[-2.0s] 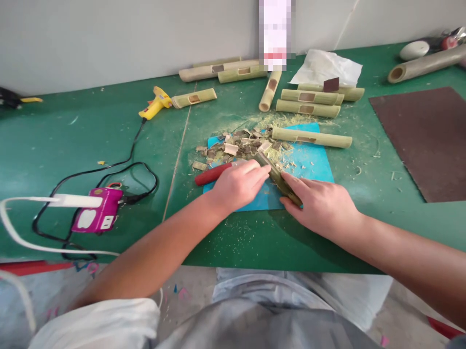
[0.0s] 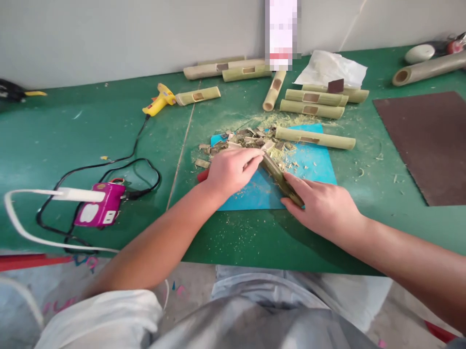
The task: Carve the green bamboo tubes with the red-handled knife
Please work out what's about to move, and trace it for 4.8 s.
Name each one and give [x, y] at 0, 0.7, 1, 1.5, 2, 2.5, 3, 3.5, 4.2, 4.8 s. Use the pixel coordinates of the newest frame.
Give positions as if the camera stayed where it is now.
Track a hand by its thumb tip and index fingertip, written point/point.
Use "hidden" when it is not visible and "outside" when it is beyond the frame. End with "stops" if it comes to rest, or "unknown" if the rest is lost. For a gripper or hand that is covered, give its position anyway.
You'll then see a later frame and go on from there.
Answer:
left hand: [263, 161]/[266, 160] [259, 156]/[260, 159] [258, 154]/[260, 157] [266, 162]/[269, 157] [268, 166]/[271, 160] [267, 168]/[271, 162] [268, 169]/[272, 163] [265, 164]/[269, 160] [261, 160]/[266, 154] [260, 160]/[264, 153]
right hand: [289, 197]/[286, 177] [289, 197]/[286, 177] [289, 197]/[285, 177] [289, 197]/[286, 176] [287, 198]/[285, 177] [288, 197]/[288, 180] [288, 196]/[290, 180] [288, 197]/[289, 180] [288, 197]/[289, 181] [292, 198]/[293, 185]

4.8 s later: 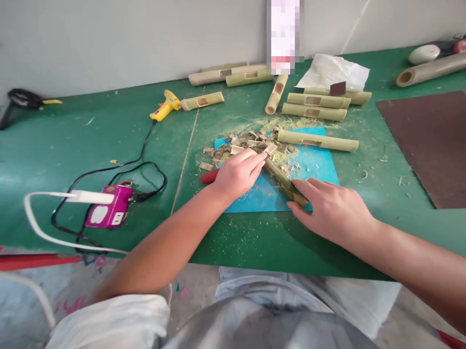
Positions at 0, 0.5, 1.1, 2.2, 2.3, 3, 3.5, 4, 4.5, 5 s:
green bamboo tube: [286, 182] [292, 169] [285, 174] [280, 174] stops
small dark sandpaper piece: hidden [259, 148] hidden [291, 180] [290, 178] [286, 172] [291, 184] [289, 178] stops
left hand: [262, 162]/[266, 155] [254, 154]/[259, 148] [272, 166]/[278, 158] [281, 180]/[285, 174] [279, 178]/[283, 171] [279, 181]/[285, 175] [280, 183]/[285, 175] [277, 178]/[283, 172] [275, 167]/[278, 163] [277, 172]/[281, 166]
right hand: [294, 199]/[295, 186] [302, 189]/[304, 182] [292, 196]/[291, 174] [294, 201]/[294, 192] [296, 202]/[294, 192] [301, 204]/[295, 194] stops

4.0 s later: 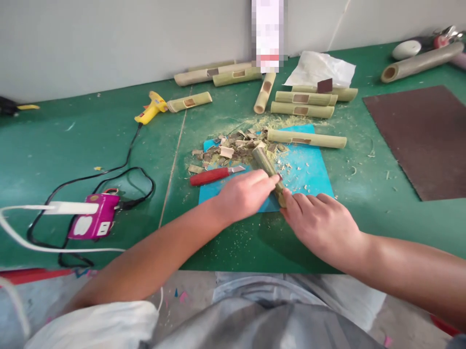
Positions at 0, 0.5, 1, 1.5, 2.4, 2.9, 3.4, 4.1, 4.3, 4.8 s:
green bamboo tube: [271, 174] [274, 176] [273, 176] [273, 177] [281, 178] stops
small dark sandpaper piece: [280, 177] [279, 177] [279, 176] [279, 175] hidden hidden hidden hidden hidden [258, 157]
left hand: [268, 178]/[274, 171] [265, 166]/[269, 162] [267, 171]/[272, 165] [269, 177]/[275, 169] [266, 165]/[269, 159] [265, 166]/[269, 161] [265, 168]/[269, 163] [266, 169]/[270, 163] [265, 168]/[269, 161] [259, 161]/[262, 160]
right hand: [293, 203]/[286, 193] [296, 204]/[286, 193] [295, 205]/[287, 193] [295, 203]/[288, 191] [294, 195]/[306, 200] [290, 192]/[304, 197] stops

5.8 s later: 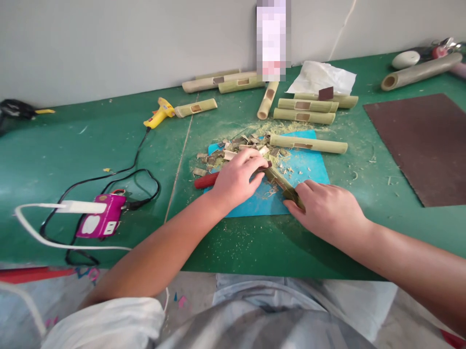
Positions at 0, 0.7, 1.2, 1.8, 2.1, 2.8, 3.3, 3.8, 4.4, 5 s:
left hand: [261, 169]/[266, 167] [262, 167]/[266, 166] [269, 175]/[272, 170] [267, 175]/[271, 171] [266, 174]/[269, 170] stops
right hand: [290, 198]/[305, 203] [290, 198]/[306, 203] [289, 200]/[304, 203] [289, 199]/[304, 203] [287, 199]/[302, 203] [289, 198]/[302, 202] [289, 196]/[297, 195] [289, 195]/[296, 198] stops

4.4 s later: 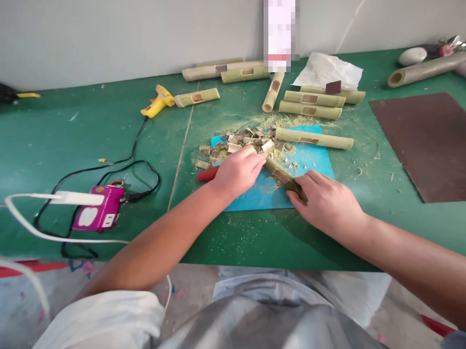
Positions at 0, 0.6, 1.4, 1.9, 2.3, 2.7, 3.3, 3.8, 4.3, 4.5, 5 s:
left hand: [269, 167]/[270, 165] [269, 167]/[271, 167] [277, 176]/[278, 172] [278, 177]/[279, 173] [281, 180]/[281, 175] [282, 182]/[282, 178] [283, 182]/[283, 178] [259, 158]/[262, 157] [259, 154]/[263, 160] [259, 156]/[265, 156] [264, 160]/[269, 152]

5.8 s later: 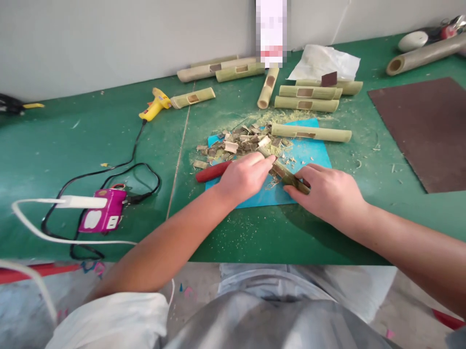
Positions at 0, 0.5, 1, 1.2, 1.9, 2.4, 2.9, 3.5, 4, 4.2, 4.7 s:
small dark sandpaper piece: hidden hidden hidden hidden hidden hidden hidden [283, 159] [292, 173] [295, 179] hidden
left hand: [266, 160]/[269, 154] [266, 160]/[269, 154] [276, 168]/[278, 162] [276, 168]/[279, 161] [267, 153]/[270, 147] [280, 172]/[284, 164] [278, 172]/[281, 165] [276, 168]/[280, 161] [279, 173]/[283, 165] stops

